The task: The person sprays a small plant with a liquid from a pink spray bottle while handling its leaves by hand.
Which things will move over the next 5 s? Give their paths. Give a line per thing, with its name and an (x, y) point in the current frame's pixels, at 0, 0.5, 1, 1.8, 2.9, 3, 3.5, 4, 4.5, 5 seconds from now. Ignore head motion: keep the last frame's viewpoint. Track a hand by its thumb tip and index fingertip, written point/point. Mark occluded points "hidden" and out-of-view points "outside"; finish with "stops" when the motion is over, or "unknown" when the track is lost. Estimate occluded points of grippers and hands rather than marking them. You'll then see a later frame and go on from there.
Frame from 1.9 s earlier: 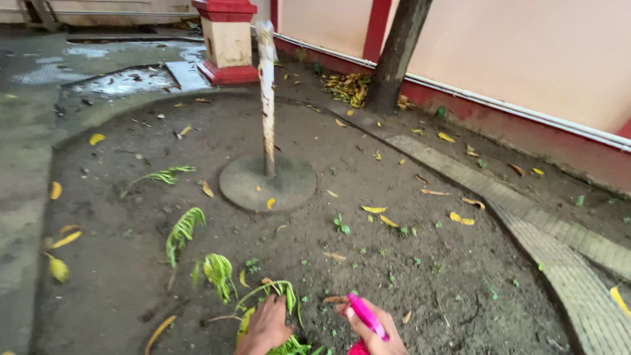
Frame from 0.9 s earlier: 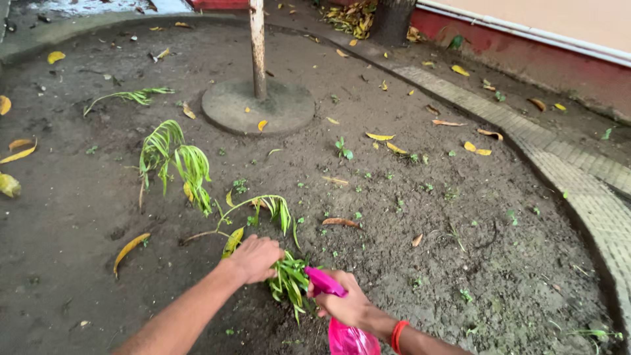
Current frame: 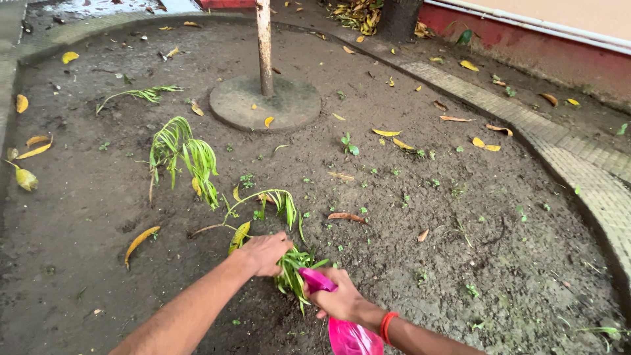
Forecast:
pink spray bottle: (346, 321) (354, 326) (359, 325) (349, 322) (350, 320) (354, 320) (344, 326) (345, 325) (354, 330) (342, 326)
left hand: (277, 273)/(285, 249) (270, 267)/(283, 253) (264, 277)/(288, 259) (276, 282)/(293, 268) (258, 253)/(271, 240) (260, 250)/(275, 238) (268, 269)/(280, 249) (284, 259)/(287, 254) (262, 257)/(281, 234) (270, 242)/(274, 229)
right hand: (315, 295)/(306, 291) (322, 303)/(314, 301) (330, 306)/(322, 300) (326, 309)/(318, 305) (326, 299)/(314, 287) (327, 298)/(317, 291) (314, 309)/(304, 300) (317, 307)/(307, 301) (322, 311)/(317, 307) (310, 300)/(304, 302)

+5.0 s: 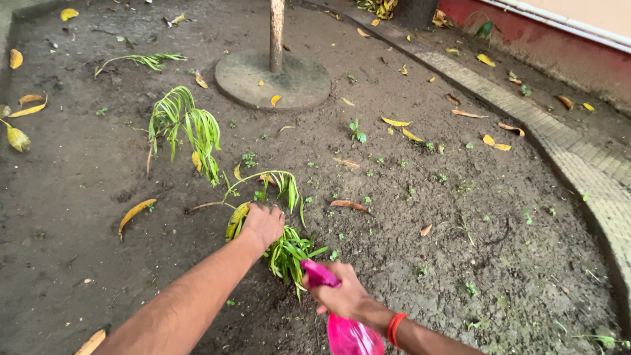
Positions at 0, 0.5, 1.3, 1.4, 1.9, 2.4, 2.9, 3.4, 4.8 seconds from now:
pink spray bottle: (346, 316) (337, 300) (351, 262) (349, 260) (354, 257) (339, 253) (277, 226) (281, 207) (283, 221)
left hand: (275, 224)/(279, 212) (254, 235)/(270, 219) (242, 220)/(253, 198) (244, 216)/(256, 197) (243, 215)/(248, 186) (217, 206)/(228, 178) (219, 160)/(201, 115) (213, 140)/(192, 98) (220, 158)/(198, 144)
right hand: (314, 287)/(308, 288) (307, 267)/(297, 262) (328, 221)/(327, 225) (327, 223)/(326, 222) (328, 224)/(326, 221) (315, 219)/(310, 211) (252, 190)/(242, 179) (259, 174)/(251, 169) (250, 194)/(248, 192)

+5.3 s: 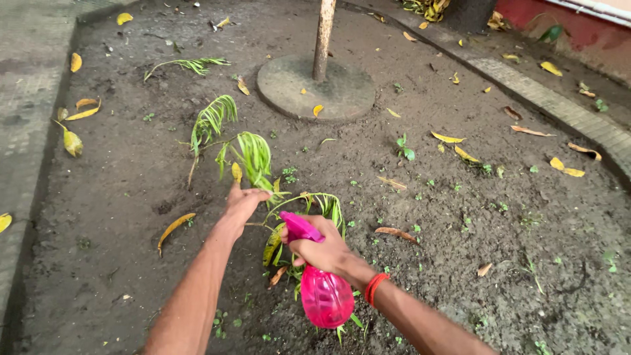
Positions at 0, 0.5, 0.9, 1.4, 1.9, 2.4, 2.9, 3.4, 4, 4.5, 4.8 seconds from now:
pink spray bottle: (321, 275) (324, 275) (323, 279) (330, 290) (356, 317) outside outside outside outside stops
left hand: (269, 195)/(235, 183) (263, 186)/(254, 178) (263, 187)/(239, 177) (267, 199)/(257, 184) (258, 228)/(232, 200) (293, 297)/(324, 252) (271, 279)/(283, 273) (307, 318)/(335, 270) (314, 304)/(346, 274) (323, 291)/(334, 282) (324, 292)/(339, 277)
right hand: (292, 245)/(283, 235) (293, 242)/(287, 238) (291, 241)/(290, 239) (296, 254)/(287, 250) (325, 282)/(313, 275) (365, 318)/(358, 312) (359, 331)/(357, 331) (359, 348)/(356, 346) outside outside outside/(369, 352)

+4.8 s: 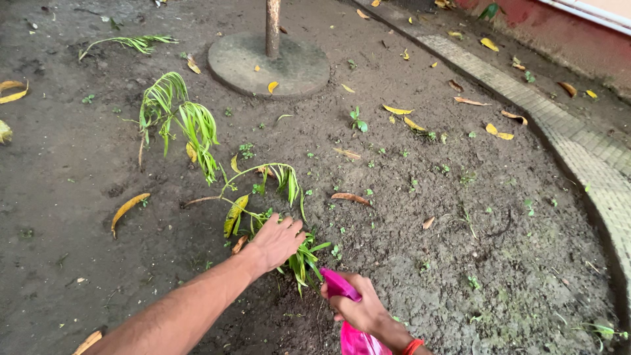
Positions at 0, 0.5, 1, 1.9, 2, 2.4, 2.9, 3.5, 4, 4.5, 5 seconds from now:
pink spray bottle: (358, 321) (343, 317) (340, 324) (332, 311) (337, 315) (333, 318) (343, 316) (357, 320) (366, 323) (366, 327) (349, 324)
left hand: (284, 248)/(298, 234) (291, 258)/(298, 230) (251, 258)/(289, 211) (259, 254)/(291, 221) (262, 254)/(293, 222) (266, 245)/(288, 216) (253, 245)/(284, 219) (248, 242)/(260, 225) (245, 250)/(248, 246) (240, 267)/(244, 264) (255, 241)/(263, 236)
right hand: (336, 298)/(324, 289) (322, 293)/(313, 287) (315, 298)/(305, 293) (315, 293)/(305, 279) (318, 296)/(308, 288) (313, 296)/(302, 281) (321, 288)/(312, 282) (333, 288)/(323, 280) (344, 291)/(338, 273) (339, 294)/(336, 283) (324, 298)/(314, 283)

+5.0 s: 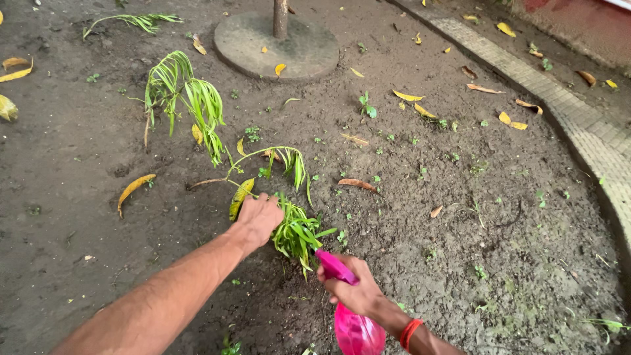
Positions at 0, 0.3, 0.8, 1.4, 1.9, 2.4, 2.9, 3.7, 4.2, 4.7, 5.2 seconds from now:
pink spray bottle: (353, 309) (348, 305) (342, 298) (341, 293) (356, 283) (357, 281) (347, 277) (341, 281) (339, 285) (343, 286) (346, 279)
left hand: (260, 225)/(268, 220) (258, 222)/(284, 193) (265, 230)/(276, 208) (251, 224)/(263, 204) (260, 231)/(285, 191) (271, 220)/(284, 211) (275, 231)/(290, 198) (271, 227)/(288, 190) (259, 221)/(265, 200) (251, 231)/(267, 198) (264, 236)/(282, 201)
right hand: (328, 283)/(318, 267) (320, 280)/(311, 273) (315, 277)/(306, 266) (303, 257)/(300, 253) (322, 244)/(319, 239) (326, 246)/(319, 242) (319, 248)/(312, 243) (314, 254)/(306, 250) (306, 259)/(295, 251) (304, 256)/(302, 255) (318, 256)/(310, 244)

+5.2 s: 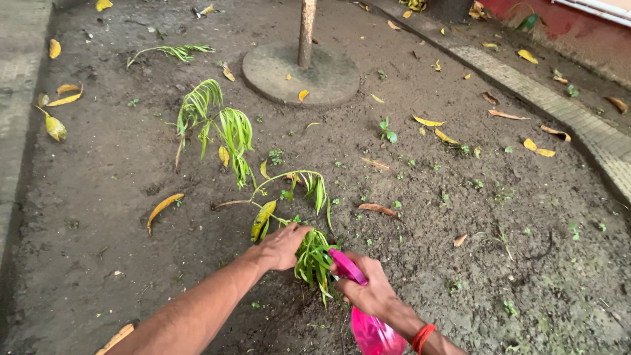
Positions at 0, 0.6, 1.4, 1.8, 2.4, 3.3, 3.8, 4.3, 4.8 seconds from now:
pink spray bottle: (370, 309) (379, 313) (377, 314) (377, 316) (379, 318) (379, 314) (377, 316) (380, 314) (374, 322)
left hand: (288, 260)/(306, 226) (290, 258)/(315, 230) (290, 247)/(297, 228) (290, 257)/(290, 239) (284, 258)/(291, 244) (284, 260)/(312, 222) (279, 259)/(300, 232) (287, 265)/(294, 252) (299, 256)/(295, 251)
right hand: (342, 283)/(334, 271) (344, 281)/(338, 277) (340, 282)/(340, 280) (342, 283)/(338, 281) (343, 287)/(339, 288) (343, 278)/(340, 278) (346, 285)/(341, 286) (346, 279)/(343, 276) (338, 301)/(327, 293)

